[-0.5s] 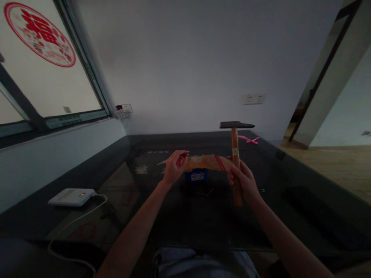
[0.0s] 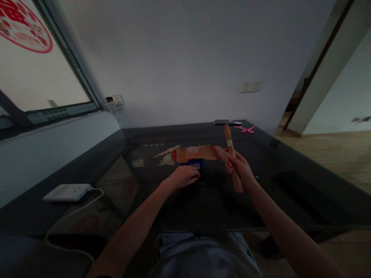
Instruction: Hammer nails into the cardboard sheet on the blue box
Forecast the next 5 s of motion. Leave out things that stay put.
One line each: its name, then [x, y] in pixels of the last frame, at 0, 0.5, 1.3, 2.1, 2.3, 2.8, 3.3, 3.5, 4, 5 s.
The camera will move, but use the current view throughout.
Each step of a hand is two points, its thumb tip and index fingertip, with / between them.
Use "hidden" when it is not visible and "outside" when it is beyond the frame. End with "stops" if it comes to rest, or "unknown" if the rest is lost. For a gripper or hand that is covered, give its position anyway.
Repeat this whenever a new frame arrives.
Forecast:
wooden-handled hammer: [231, 147] [229, 149] [229, 149] [229, 149] [229, 149] [227, 149] [227, 150] [226, 150] [224, 151] [208, 143]
small metal nail: hidden hidden [203, 181] [202, 172] [203, 170] [192, 152] [189, 147] stops
left hand: [197, 180]/[200, 179] [197, 189]/[197, 188] [202, 180]/[201, 178] [200, 173]/[198, 170] [200, 172]/[198, 169] [194, 154]/[193, 151] [189, 144]/[188, 144] [189, 145]/[188, 145] [190, 147]/[190, 147] [190, 148]/[189, 148]
right hand: [227, 155]/[225, 151] [226, 155]/[223, 152] [226, 156]/[223, 152] [225, 156]/[223, 153] [225, 156]/[224, 153] [224, 157]/[222, 153] [223, 157]/[221, 154] [222, 158]/[221, 155] [220, 159]/[220, 157] [215, 156]/[212, 154]

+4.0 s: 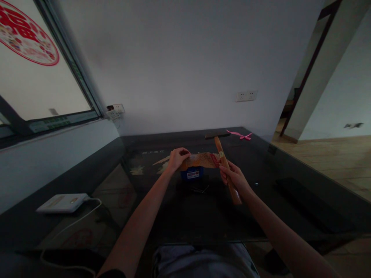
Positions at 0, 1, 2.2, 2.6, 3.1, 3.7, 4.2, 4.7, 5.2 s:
wooden-handled hammer: [223, 158] [207, 151] [208, 151] [207, 152] [208, 152] [207, 154] [210, 153] [211, 153] [217, 159]
left hand: [190, 155]/[189, 154] [189, 156]/[188, 155] [190, 157]/[189, 156] [189, 157]/[189, 156] [189, 156]/[188, 156] [190, 156]/[188, 156] [190, 157]/[189, 157] [190, 157]/[189, 154] [184, 161]/[187, 158]
right hand: [220, 167]/[219, 165] [214, 164]/[211, 162] [216, 163]/[213, 162] [216, 164]/[213, 163] [217, 164]/[213, 163] [216, 165]/[212, 163] [216, 165]/[213, 162] [215, 166]/[212, 162] [214, 173]/[214, 166]

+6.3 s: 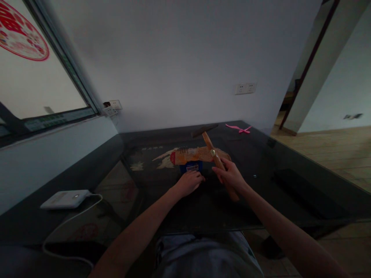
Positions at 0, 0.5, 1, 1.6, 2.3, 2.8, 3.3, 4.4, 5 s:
wooden-handled hammer: [214, 154] [215, 153] [217, 152] [217, 153] [218, 153] [218, 153] [217, 153] [216, 142] [209, 146]
small metal nail: hidden hidden [205, 179] [204, 176] [204, 172] [190, 146] [190, 149] stops
left hand: [200, 183]/[204, 182] [200, 182]/[205, 180] [201, 178]/[204, 175] [203, 174]/[202, 171] [205, 172]/[204, 170] [190, 143]/[190, 142] [190, 146]/[190, 144] [191, 149]/[191, 148] [191, 150]/[191, 149]
right hand: [212, 168]/[211, 162] [213, 167]/[213, 161] [215, 165]/[215, 160] [215, 165]/[214, 160] [215, 165]/[215, 161] [215, 165]/[215, 161] [215, 165]/[215, 161] [218, 156]/[217, 152] [219, 156]/[217, 155]

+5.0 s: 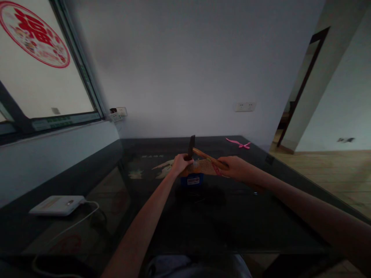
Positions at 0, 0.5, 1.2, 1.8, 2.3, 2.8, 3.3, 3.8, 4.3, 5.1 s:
wooden-handled hammer: [212, 160] [213, 160] [214, 157] [215, 162] [227, 156] [225, 162] [222, 164] stops
small metal nail: hidden hidden hidden hidden hidden [199, 201] [201, 199] [202, 197] [206, 198] [204, 196]
left hand: [193, 161]/[193, 160] [192, 162]/[192, 161] [193, 162]/[192, 161] [193, 162]/[192, 161] [179, 154]/[180, 150] [197, 191]/[199, 190] [194, 202]/[195, 201] [198, 198]/[199, 198] [202, 197]/[200, 195] [205, 196]/[202, 193]

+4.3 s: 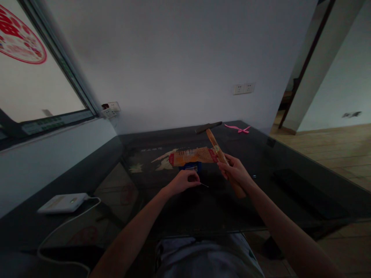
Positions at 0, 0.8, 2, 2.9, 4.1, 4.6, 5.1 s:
wooden-handled hammer: [219, 151] [218, 151] [216, 151] [211, 141] [213, 148] [215, 147] [205, 147]
small metal nail: [205, 185] [202, 184] [192, 149] [191, 152] [192, 152] [192, 152] hidden
left hand: [201, 184]/[199, 183] [202, 184]/[200, 181] [193, 149]/[193, 145] [193, 150]/[192, 149] [193, 151]/[192, 150] [189, 151]/[189, 150] [185, 151]/[185, 149]
right hand: [218, 164]/[215, 156] [217, 164]/[215, 157] [216, 164]/[214, 156] [220, 153]/[217, 153] [220, 160]/[217, 158] [222, 160]/[219, 157] [212, 159]/[209, 157]

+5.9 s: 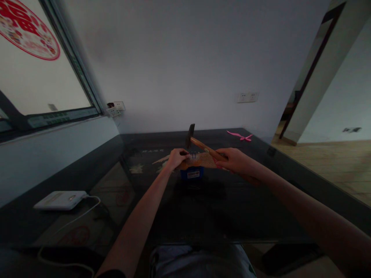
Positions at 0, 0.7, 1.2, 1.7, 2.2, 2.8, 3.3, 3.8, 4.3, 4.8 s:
wooden-handled hammer: [210, 151] [219, 153] [221, 157] [223, 157] [223, 156] [226, 155] [225, 156] [224, 149] [221, 150] [222, 156]
small metal nail: hidden hidden hidden hidden [200, 188] [197, 153] [199, 156] stops
left hand: [189, 156]/[189, 155] [185, 159]/[187, 155] [193, 188]/[194, 187] [193, 189]/[196, 189] [198, 189]/[201, 188] [197, 149]/[196, 148] [198, 154]/[198, 153] stops
right hand: [217, 164]/[213, 162] [219, 168]/[216, 161] [220, 170]/[218, 164] [221, 169]/[220, 164] [222, 169]/[220, 164] [224, 166]/[223, 163] [224, 167]/[222, 163] [229, 164]/[225, 160] [231, 164]/[226, 162] [231, 166]/[226, 164]

